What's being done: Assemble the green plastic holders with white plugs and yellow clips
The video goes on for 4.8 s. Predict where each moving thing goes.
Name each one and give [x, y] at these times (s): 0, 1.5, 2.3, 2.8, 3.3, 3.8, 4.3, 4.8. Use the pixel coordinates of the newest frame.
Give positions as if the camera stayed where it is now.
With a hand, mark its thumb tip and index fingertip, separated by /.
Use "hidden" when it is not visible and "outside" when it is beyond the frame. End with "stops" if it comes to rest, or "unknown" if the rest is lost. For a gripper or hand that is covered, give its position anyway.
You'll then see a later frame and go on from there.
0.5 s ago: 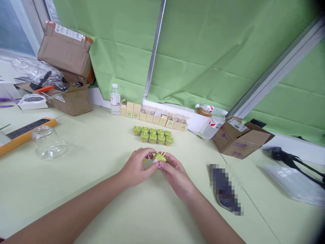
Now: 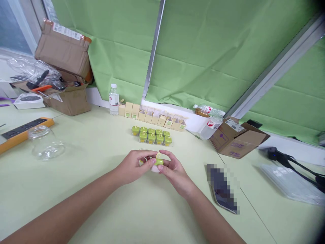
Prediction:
dark smartphone: [222, 188] [222, 188] [221, 188] [217, 175] [43, 194] [57, 146] [35, 165] [35, 165]
white plug: [155, 168] [156, 165] [154, 167] [160, 181] [160, 186] [160, 185] [152, 168] [154, 168]
clear glass jar: [47, 144] [47, 144] [47, 144] [47, 144] [47, 144] [54, 127] stops
left hand: [155, 161]/[159, 154] [151, 171]/[164, 165] [149, 174]/[162, 165] [155, 188]/[167, 181] [157, 189]/[167, 185] [155, 189]/[167, 187] [151, 172]/[161, 165] [152, 171]/[163, 160]
right hand: [160, 165]/[160, 152] [153, 166]/[151, 162] [205, 174]/[228, 169] [214, 168]/[223, 165] outside/[68, 154] [9, 185]/[36, 154] [135, 142]/[141, 144] [152, 166]/[153, 166]

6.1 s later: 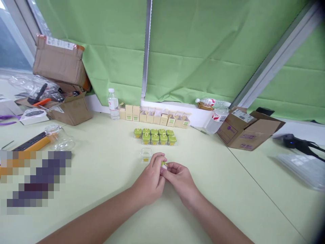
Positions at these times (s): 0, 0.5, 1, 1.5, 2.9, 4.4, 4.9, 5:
green plastic holder lid: [164, 163] [167, 169] [159, 167] [158, 164] [169, 172] [161, 163] stops
white plug: [164, 167] [169, 168] [173, 169] [176, 163] hidden [175, 163] stops
yellow loop clip: hidden hidden [152, 168] [151, 164] [163, 172] [167, 172] stops
left hand: [160, 175]/[169, 162] [163, 179]/[174, 173] [163, 176]/[165, 163] [162, 171]/[163, 158] [164, 172]/[166, 172] [131, 139]/[127, 147] [134, 145]/[127, 152] [134, 146]/[128, 152]
right hand: [161, 168]/[162, 169] [165, 174]/[167, 174] [173, 173]/[171, 171] [177, 167]/[174, 160] [167, 171]/[165, 170] [202, 148]/[199, 149] [187, 158]/[185, 161] [187, 159]/[185, 161]

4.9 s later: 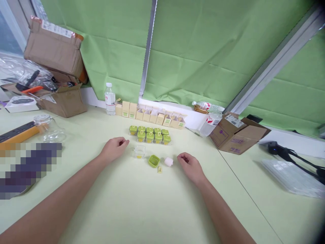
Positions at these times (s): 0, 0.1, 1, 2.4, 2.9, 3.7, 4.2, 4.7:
green plastic holder lid: [154, 161] [154, 161] [154, 161] [156, 162] [155, 160] [158, 165] [158, 168] [158, 165]
left hand: [128, 141]/[121, 148] [129, 142]/[122, 148] [129, 143]/[123, 150] [153, 172]/[160, 166] [149, 168]/[152, 170] [150, 168]/[160, 162] [155, 174]/[164, 163] [154, 173]/[164, 158]
right hand: [179, 158]/[178, 160] [179, 158]/[177, 160] [178, 158]/[177, 160] [161, 175]/[164, 179] [167, 169]/[165, 171] [164, 174]/[161, 169] [167, 173]/[160, 169] [166, 171]/[160, 167]

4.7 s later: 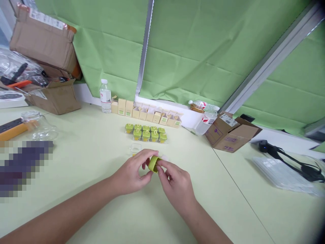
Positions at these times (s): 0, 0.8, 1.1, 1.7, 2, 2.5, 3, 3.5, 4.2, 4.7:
green plastic holder lid: [154, 163] [153, 170] [152, 164] [154, 167] [156, 170] [156, 170] [156, 171] [147, 159] [150, 163] [151, 164]
white plug: [164, 158] [164, 158] [164, 158] hidden hidden hidden hidden [164, 159] [157, 162] [157, 162]
left hand: [149, 171]/[159, 156] [149, 172]/[161, 167] [149, 167]/[157, 158] [148, 169]/[157, 161] [150, 172]/[159, 165] [152, 173]/[159, 164] [157, 178]/[159, 167] [146, 164]/[150, 153] [146, 166]/[154, 158] [145, 166]/[155, 160]
right hand: [161, 169]/[155, 165] [160, 172]/[153, 175] [160, 170]/[154, 163] [156, 165]/[154, 164] [155, 166]/[155, 164] [154, 168]/[154, 168] [154, 168]/[156, 171] [164, 163]/[163, 156] [158, 166]/[161, 160] [156, 167]/[160, 160]

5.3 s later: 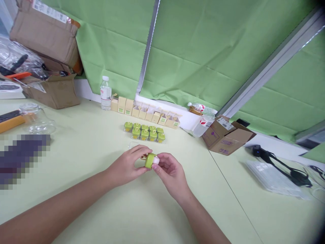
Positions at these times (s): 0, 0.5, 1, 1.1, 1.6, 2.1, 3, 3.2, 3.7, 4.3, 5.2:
green plastic holder lid: [150, 161] [151, 158] [151, 160] [150, 160] [151, 158] [148, 160] [147, 167] [148, 166] [146, 161] [134, 140] [144, 159]
yellow loop clip: [144, 157] [144, 157] [144, 159] [144, 160] [144, 156] [142, 157] [144, 162] [146, 162] [145, 155] [133, 135] [144, 154]
small clear plastic cup: [134, 146] [134, 146] [134, 146] [134, 146] [134, 146] [134, 146] [134, 146] [134, 146] [134, 146] [134, 146] [142, 164]
left hand: [147, 166]/[154, 154] [151, 161]/[153, 151] [152, 161]/[153, 152] [152, 161]/[153, 152] [151, 160]/[153, 150] [149, 161]/[154, 153] [151, 175]/[154, 164] [150, 176]/[156, 162] [147, 155]/[148, 157] [134, 136]/[135, 136] [146, 155]/[149, 152]
right hand: [154, 166]/[157, 158] [156, 163]/[156, 156] [154, 166]/[153, 159] [154, 167]/[153, 159] [155, 163]/[161, 155] [155, 167]/[157, 157] [150, 175]/[151, 163] [150, 170]/[152, 161] [152, 166]/[152, 162] [157, 161]/[156, 160] [153, 167]/[156, 153]

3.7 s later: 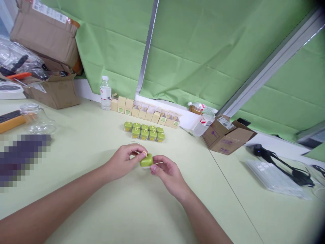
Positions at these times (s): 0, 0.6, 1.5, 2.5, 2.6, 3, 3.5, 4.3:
green plastic holder lid: [147, 161] [135, 139] [144, 158] [205, 154] stops
yellow loop clip: [145, 155] [133, 134] [144, 153] [205, 152] stops
small clear plastic cup: [133, 145] [133, 145] [143, 164] [202, 158] stops
green holder lid with white plug and yellow clip: [136, 131] [136, 131] [136, 131] [136, 131] [136, 130] [143, 145] [143, 149] [149, 159]
small clear plastic cup: [136, 136] [136, 136] [136, 136] [136, 136] [137, 135] [141, 151] [156, 158] [161, 152]
left hand: [147, 154]/[148, 156] [134, 135]/[135, 135] [146, 154]/[150, 152] [133, 134]/[134, 128] [136, 131]/[137, 126] [142, 142]/[143, 144] [141, 143]/[142, 146] [148, 153]/[149, 153]
right hand: [152, 166]/[152, 161] [157, 161]/[156, 159] [153, 166]/[156, 152] [174, 152]/[175, 142] [168, 155]/[167, 146] [158, 162]/[159, 149] [154, 163]/[157, 152] [151, 164]/[150, 154]

